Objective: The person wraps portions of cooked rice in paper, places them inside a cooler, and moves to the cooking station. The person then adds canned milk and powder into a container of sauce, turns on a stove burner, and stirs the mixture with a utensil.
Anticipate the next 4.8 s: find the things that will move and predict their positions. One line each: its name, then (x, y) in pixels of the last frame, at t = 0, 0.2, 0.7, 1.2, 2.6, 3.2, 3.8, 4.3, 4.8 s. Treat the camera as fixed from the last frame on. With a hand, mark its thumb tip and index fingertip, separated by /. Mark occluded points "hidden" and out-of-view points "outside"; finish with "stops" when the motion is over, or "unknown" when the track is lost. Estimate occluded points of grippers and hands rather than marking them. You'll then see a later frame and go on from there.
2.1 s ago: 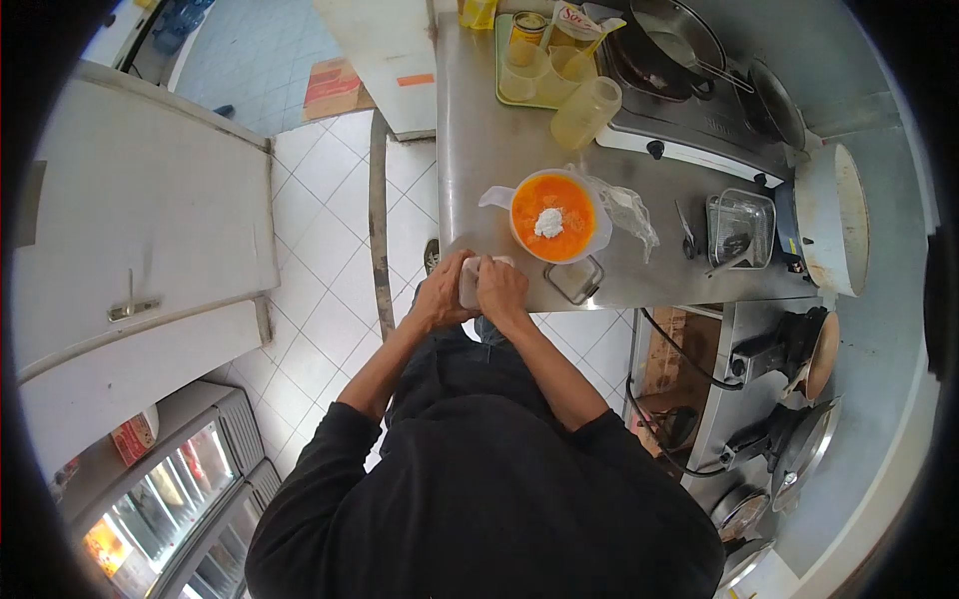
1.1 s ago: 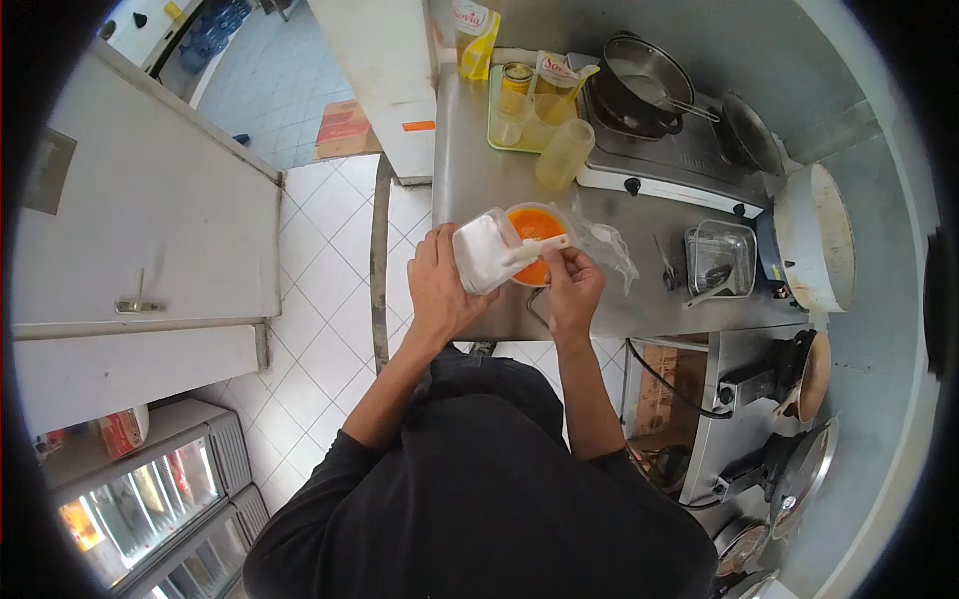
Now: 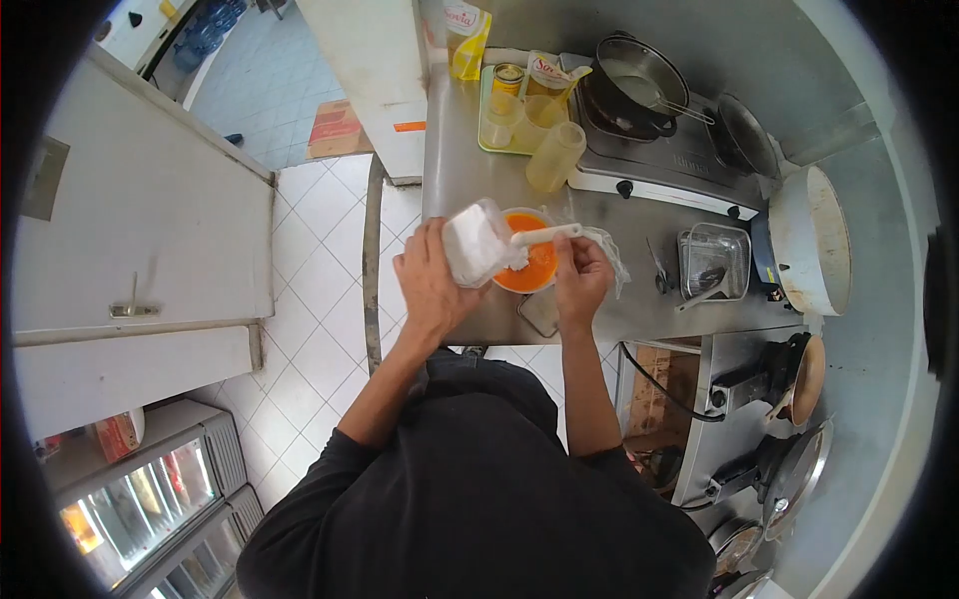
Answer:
small square powder container: (477, 244) (439, 253) (445, 321) (478, 313) (473, 318) (451, 311) (484, 7) (509, 62) (486, 40)
clear square lid with dark rim: (538, 311) (538, 311) (538, 311) (534, 309) (470, 314) (449, 306) (480, 4) (508, 59) (487, 38)
left hand: (483, 277)/(447, 220) (446, 287)/(408, 234) (452, 347)/(437, 296) (472, 337)/(465, 279) (453, 310)/(453, 311) (434, 297)/(438, 299) (306, 260)/(314, 268) (307, 344)/(311, 353) (316, 294)/(320, 301)
right hand: (561, 235)/(562, 238) (567, 241)/(572, 243) (453, 325)/(451, 318) (531, 334)/(558, 285) (485, 346)/(479, 288) (457, 336)/(461, 278) (488, 29)/outside (515, 73)/(511, 58) (504, 26)/(507, 12)

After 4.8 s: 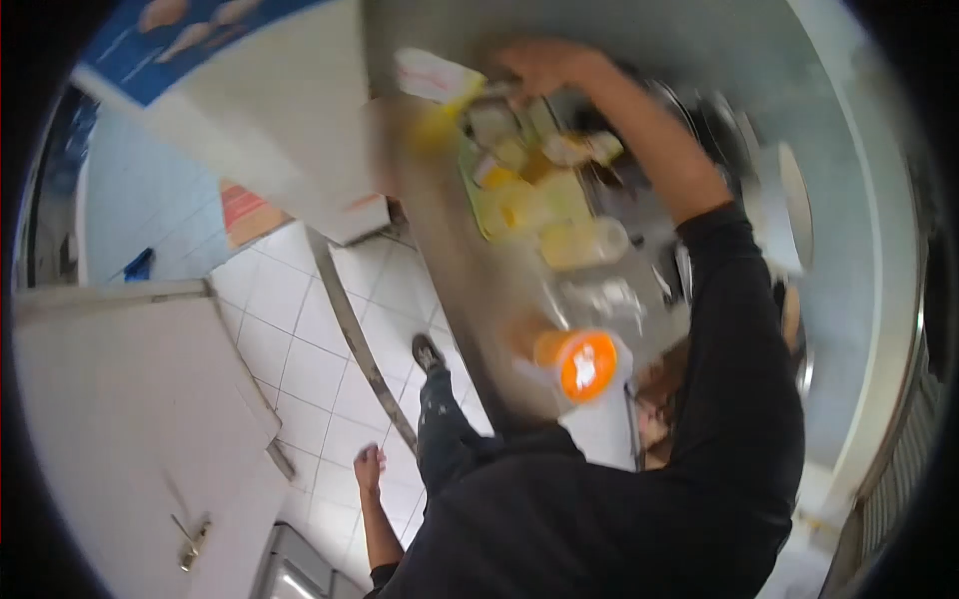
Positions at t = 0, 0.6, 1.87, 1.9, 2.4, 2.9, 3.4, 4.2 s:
clear plastic bag: (608, 302) (608, 302) (599, 455) (591, 455) (399, 495) (168, 259) (114, 101) hidden
left hand: (373, 446)/(376, 445) (572, 398)/(558, 361) (622, 472)/(615, 453) (610, 475)/(603, 455) (367, 522)/(398, 515) (191, 431)/(209, 418) (173, 421)/(187, 424) (183, 410)/(192, 407)
right hand: (518, 102)/(510, 70) (641, 427)/(645, 425) (652, 458)/(647, 451) (643, 464)/(639, 457) (393, 549)/(383, 547) (215, 451)/(203, 446) (78, 119)/(81, 116) (216, 314)/(233, 312)

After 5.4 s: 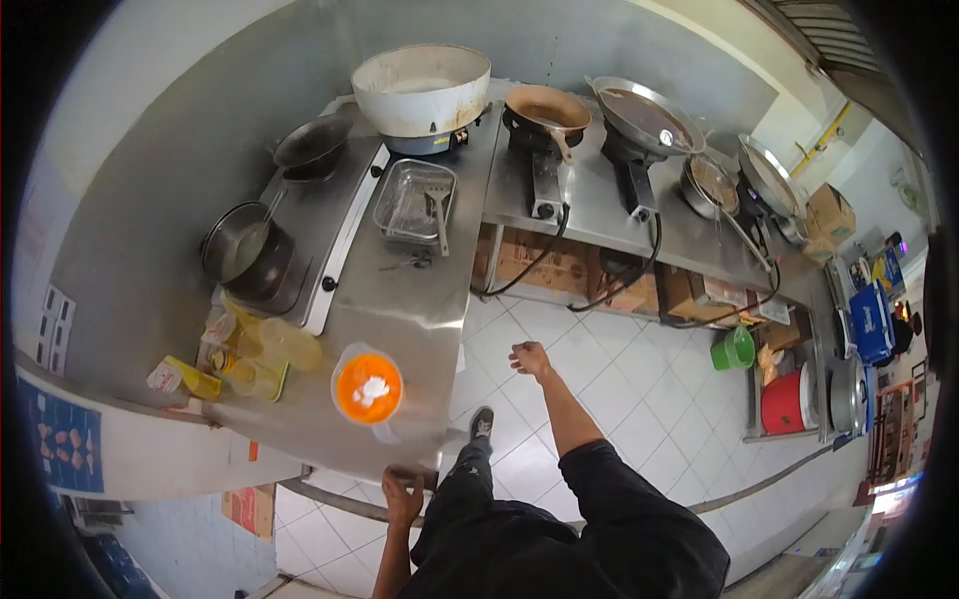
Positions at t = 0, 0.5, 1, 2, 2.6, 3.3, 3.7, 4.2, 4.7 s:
slotted spatula: (441, 219) (441, 219) (441, 219) (441, 219) (441, 219) (415, 249) (422, 194) (354, 365) (362, 393)
left hand: (421, 480)/(390, 467) (419, 480)/(392, 482) (467, 488)/(457, 504) (460, 472)/(447, 487) (467, 463)/(455, 478) (457, 461)/(448, 478) (410, 448)/(392, 462) (395, 423)/(372, 431) (394, 423)/(379, 432)
right hand: (512, 346)/(511, 350) (547, 227)/(553, 233) (541, 216)/(541, 224) (557, 150)/(549, 161) (562, 150)/(553, 162) (439, 235)/(436, 242) (480, 196)/(480, 204) (337, 312)/(329, 317) (338, 385)/(334, 380)

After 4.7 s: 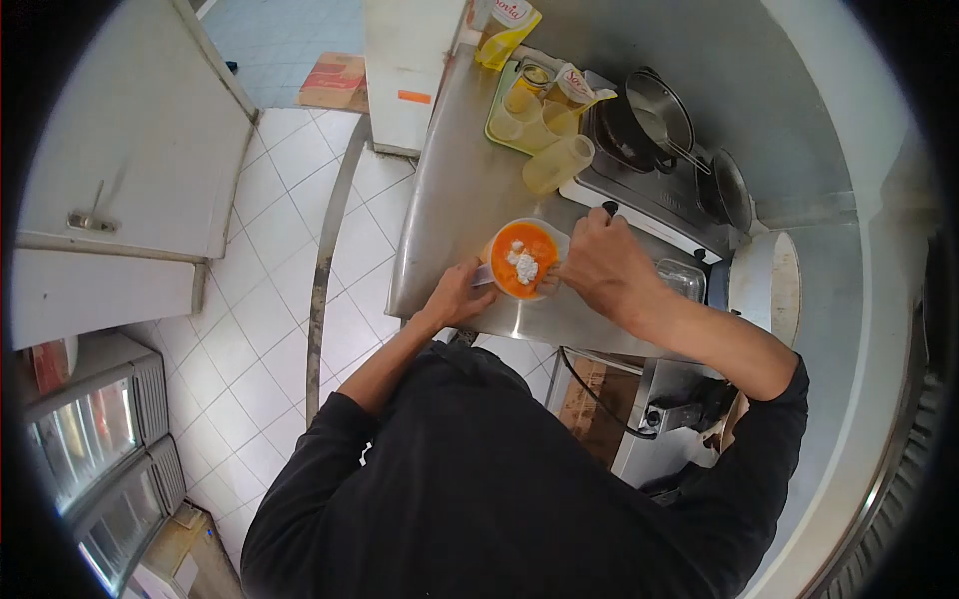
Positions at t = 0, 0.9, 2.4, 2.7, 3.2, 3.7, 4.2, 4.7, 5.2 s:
slotted spatula: (551, 276) (526, 253) (550, 265) (582, 281) (590, 274) (562, 267) (556, 259) (550, 267) (556, 272)
left hand: (494, 293)/(480, 272) (496, 297)/(486, 269) (514, 298)/(484, 271) stops
right hand: (590, 271)/(595, 265) (514, 248)/(523, 254) (581, 256)/(572, 279) (664, 281)/(645, 306) (683, 285)/(664, 310) (627, 255)/(620, 278) (619, 250)/(610, 271) (585, 256)/(579, 273) (596, 260)/(586, 279)

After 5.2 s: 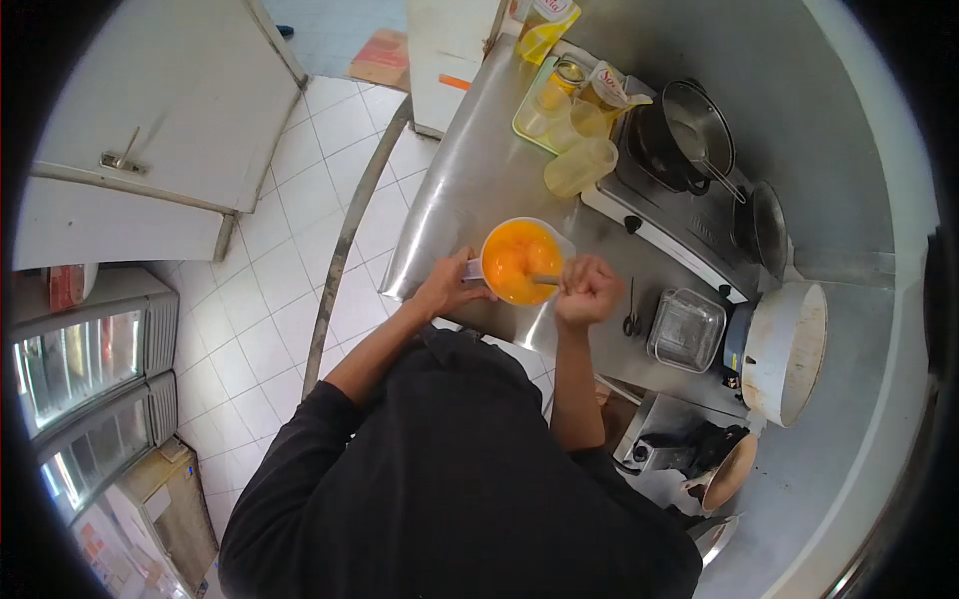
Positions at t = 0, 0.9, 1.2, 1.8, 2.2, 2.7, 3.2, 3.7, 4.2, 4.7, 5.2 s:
slotted spatula: (544, 280) (544, 279) (540, 271) stops
right hand: (588, 274)/(575, 293) (591, 268)/(578, 288) (580, 274)/(568, 292) (578, 267)/(566, 285) (575, 276)/(566, 294) (582, 275)/(569, 293) (584, 267)/(565, 287) (572, 267)/(562, 285) (585, 266)/(571, 286) (590, 260)/(567, 275) (582, 255)/(561, 275)

